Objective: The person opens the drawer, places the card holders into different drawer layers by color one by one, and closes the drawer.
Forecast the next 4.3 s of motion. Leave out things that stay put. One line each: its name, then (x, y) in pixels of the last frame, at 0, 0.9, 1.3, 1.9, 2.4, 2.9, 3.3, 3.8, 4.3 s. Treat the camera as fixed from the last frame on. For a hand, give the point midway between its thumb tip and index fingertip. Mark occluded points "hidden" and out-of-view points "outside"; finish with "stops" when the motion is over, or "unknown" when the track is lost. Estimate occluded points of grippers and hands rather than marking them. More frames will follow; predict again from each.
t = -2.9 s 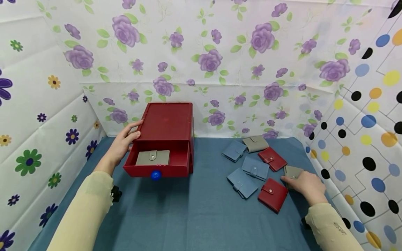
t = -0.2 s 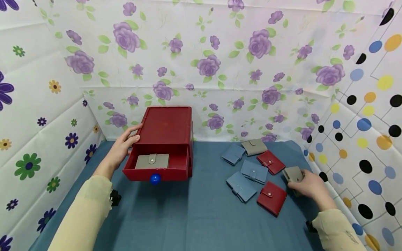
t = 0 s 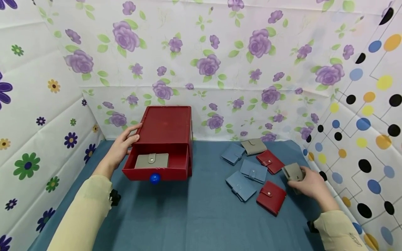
grey card holder: (293, 174) (288, 172) (289, 172) (280, 169) (275, 170) (271, 169) (263, 167) (251, 162) (240, 158)
right hand: (290, 173) (283, 170) (285, 173) (275, 170) (268, 169) (265, 167) (258, 168) (245, 162) (235, 160)

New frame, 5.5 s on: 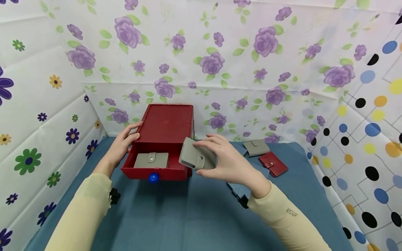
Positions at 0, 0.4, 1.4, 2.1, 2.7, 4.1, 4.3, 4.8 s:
grey card holder: (197, 155) (183, 151) (168, 148) (165, 150) (168, 153) (171, 160) stops
right hand: (193, 158) (179, 153) (165, 150) (162, 152) (165, 155) (167, 153) (170, 152) (184, 146)

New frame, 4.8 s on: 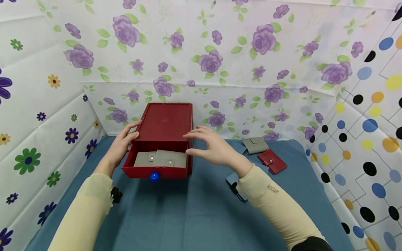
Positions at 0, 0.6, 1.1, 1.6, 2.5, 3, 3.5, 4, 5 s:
grey card holder: (256, 145) (256, 145) (256, 145) (256, 145) (256, 145) (248, 146) stops
right hand: (184, 145) (209, 142) (225, 146) (241, 147) (250, 146) stops

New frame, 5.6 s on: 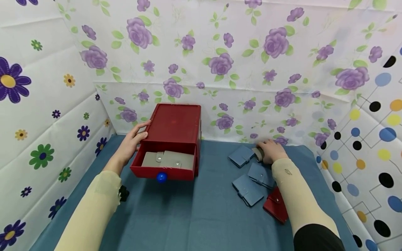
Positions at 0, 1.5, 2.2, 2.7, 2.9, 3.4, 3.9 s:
grey card holder: (259, 152) (265, 144) (260, 144) (258, 144) (256, 143) (248, 141) (240, 143)
right hand: (256, 151) (261, 143) (256, 144) (254, 143) (250, 141) (241, 139) (235, 142)

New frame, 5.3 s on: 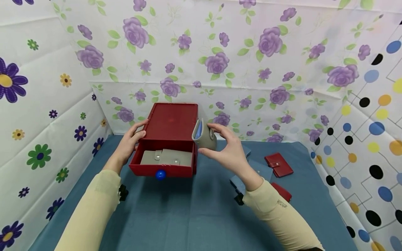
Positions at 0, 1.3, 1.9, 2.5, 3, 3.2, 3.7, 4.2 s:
grey card holder: (204, 135) (168, 149) (158, 152) (156, 156) stops
right hand: (202, 137) (165, 149) (157, 151) (154, 153) (157, 154) (160, 155) (182, 141) (200, 143)

